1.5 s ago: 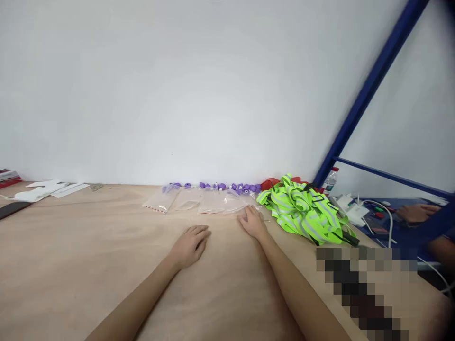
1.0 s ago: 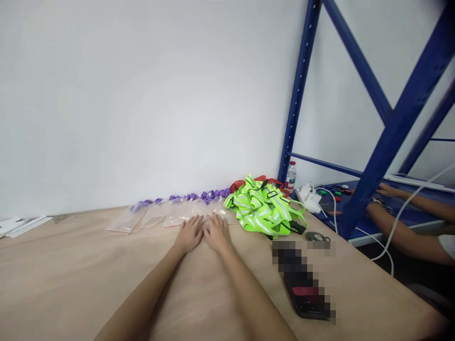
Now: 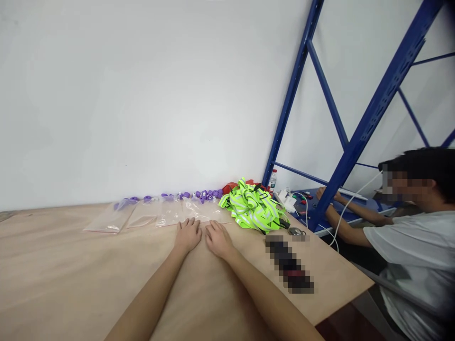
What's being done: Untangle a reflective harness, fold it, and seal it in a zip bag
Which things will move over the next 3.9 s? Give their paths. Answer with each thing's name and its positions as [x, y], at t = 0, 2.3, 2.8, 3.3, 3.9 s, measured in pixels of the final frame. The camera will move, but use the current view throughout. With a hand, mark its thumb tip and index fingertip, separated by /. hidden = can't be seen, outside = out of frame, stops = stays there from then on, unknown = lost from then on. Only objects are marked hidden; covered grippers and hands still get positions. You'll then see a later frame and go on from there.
neon green reflective harness: [252, 207] [247, 159] [143, 162] [119, 201] [180, 261]
left hand: [199, 228]/[200, 221] [256, 226]/[234, 196] [39, 117]/[97, 112] unknown

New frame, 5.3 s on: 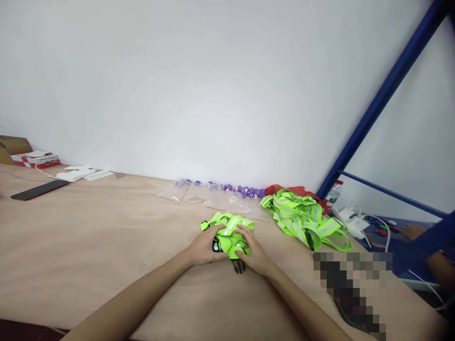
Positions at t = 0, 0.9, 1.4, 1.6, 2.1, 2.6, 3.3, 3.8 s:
neon green reflective harness: [227, 237] [228, 228] [227, 225] [226, 227] [225, 235] [228, 233] stops
left hand: [227, 257]/[227, 227] [205, 231]/[209, 218] [205, 229]/[209, 222] [198, 228]/[203, 227] [179, 224]/[182, 225] [197, 225]/[202, 215] [223, 239]/[231, 221] [227, 252]/[229, 221]
right hand: [238, 250]/[234, 232] [239, 257]/[241, 251] [248, 243]/[245, 238] [252, 238]/[249, 237] [265, 231]/[265, 225] [265, 233]/[267, 216] [264, 228]/[268, 220] [265, 231]/[274, 236]

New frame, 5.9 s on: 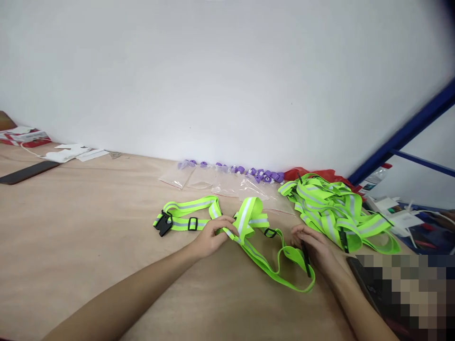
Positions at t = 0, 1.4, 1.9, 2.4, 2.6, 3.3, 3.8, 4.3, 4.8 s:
neon green reflective harness: [240, 230] [237, 235] [230, 233] [233, 224] [237, 216] [241, 218] [244, 213] [268, 206] [240, 220]
left hand: [228, 236]/[237, 236] [230, 231]/[234, 228] [225, 211]/[223, 219] [228, 194]/[222, 198] [230, 177]/[229, 173] [246, 173]/[253, 168] [238, 157]/[240, 154] [226, 135]/[229, 145] [213, 125]/[230, 132]
right hand: [296, 231]/[294, 234] [290, 230]/[289, 236] [292, 230]/[290, 240] [306, 224]/[304, 234] [312, 223]/[305, 232] [245, 218]/[257, 189] [287, 176]/[286, 175] [349, 161]/[350, 162] [261, 213]/[256, 188]

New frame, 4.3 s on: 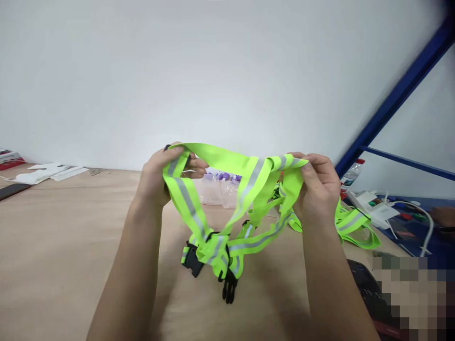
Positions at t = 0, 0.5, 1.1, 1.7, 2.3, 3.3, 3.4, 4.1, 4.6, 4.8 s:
neon green reflective harness: [231, 213] [201, 231] [209, 225] [208, 210] [212, 217] [204, 201] [209, 201] [218, 212] [208, 208] [208, 203]
left hand: [184, 146]/[191, 155] [168, 137]/[185, 142] [184, 142]/[214, 153] [124, 134]/[148, 149] [116, 144]/[131, 154] [78, 146]/[93, 145] [91, 147]/[101, 148] [106, 145]/[108, 146] [97, 144]/[101, 147] [88, 145]/[96, 145]
right hand: [302, 162]/[305, 162] [221, 222]/[220, 195] [228, 202]/[214, 199] [270, 188]/[285, 196] [270, 203]/[261, 189] [289, 177]/[300, 181] [301, 176]/[318, 177] [351, 187]/[314, 197] [288, 176]/[295, 157] [300, 168]/[304, 156]

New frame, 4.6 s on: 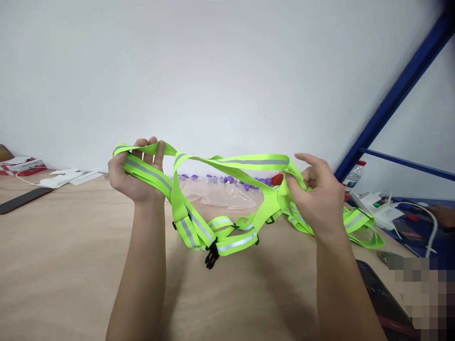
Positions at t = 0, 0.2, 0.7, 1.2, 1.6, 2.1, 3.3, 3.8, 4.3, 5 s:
neon green reflective harness: [217, 204] [217, 199] [240, 209] [262, 225] [261, 225] [242, 217] [201, 189] [183, 181] [176, 205] [218, 218]
left hand: [128, 151]/[131, 153] [122, 152]/[128, 152] [171, 170]/[175, 170] [213, 209]/[210, 200] [245, 226]/[241, 226] [202, 151]/[212, 165] [141, 137]/[157, 126] unknown
right hand: [287, 176]/[293, 159] [296, 169]/[301, 158] [342, 162]/[338, 167] [351, 166]/[318, 173] [336, 164]/[313, 173] [294, 165]/[279, 180] [271, 187]/[276, 181] [298, 177]/[291, 171] [274, 192]/[271, 196] [256, 212]/[253, 212]

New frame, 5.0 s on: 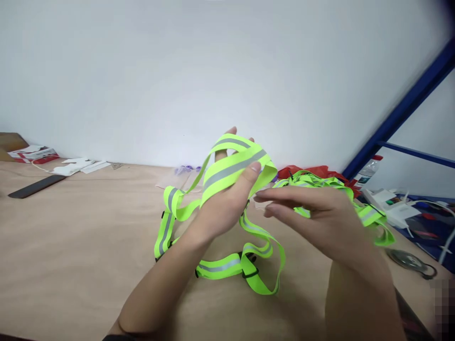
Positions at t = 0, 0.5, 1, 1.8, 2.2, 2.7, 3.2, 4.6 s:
neon green reflective harness: [224, 208] [244, 224] [259, 230] [243, 232] [223, 230] [212, 223] [218, 223] [263, 191]
left hand: [258, 161]/[254, 139] [305, 196]/[304, 167] [226, 185]/[224, 182] [225, 151]/[225, 155] [196, 132]/[204, 137] [201, 138]/[191, 141] [205, 140]/[195, 140] [166, 134]/[142, 82]
right hand: [264, 203]/[261, 203] [271, 175]/[267, 146] [277, 179]/[298, 132] [241, 185]/[237, 165] [237, 199]/[215, 211] [218, 223]/[222, 231] [206, 242]/[210, 246] [435, 180]/outside

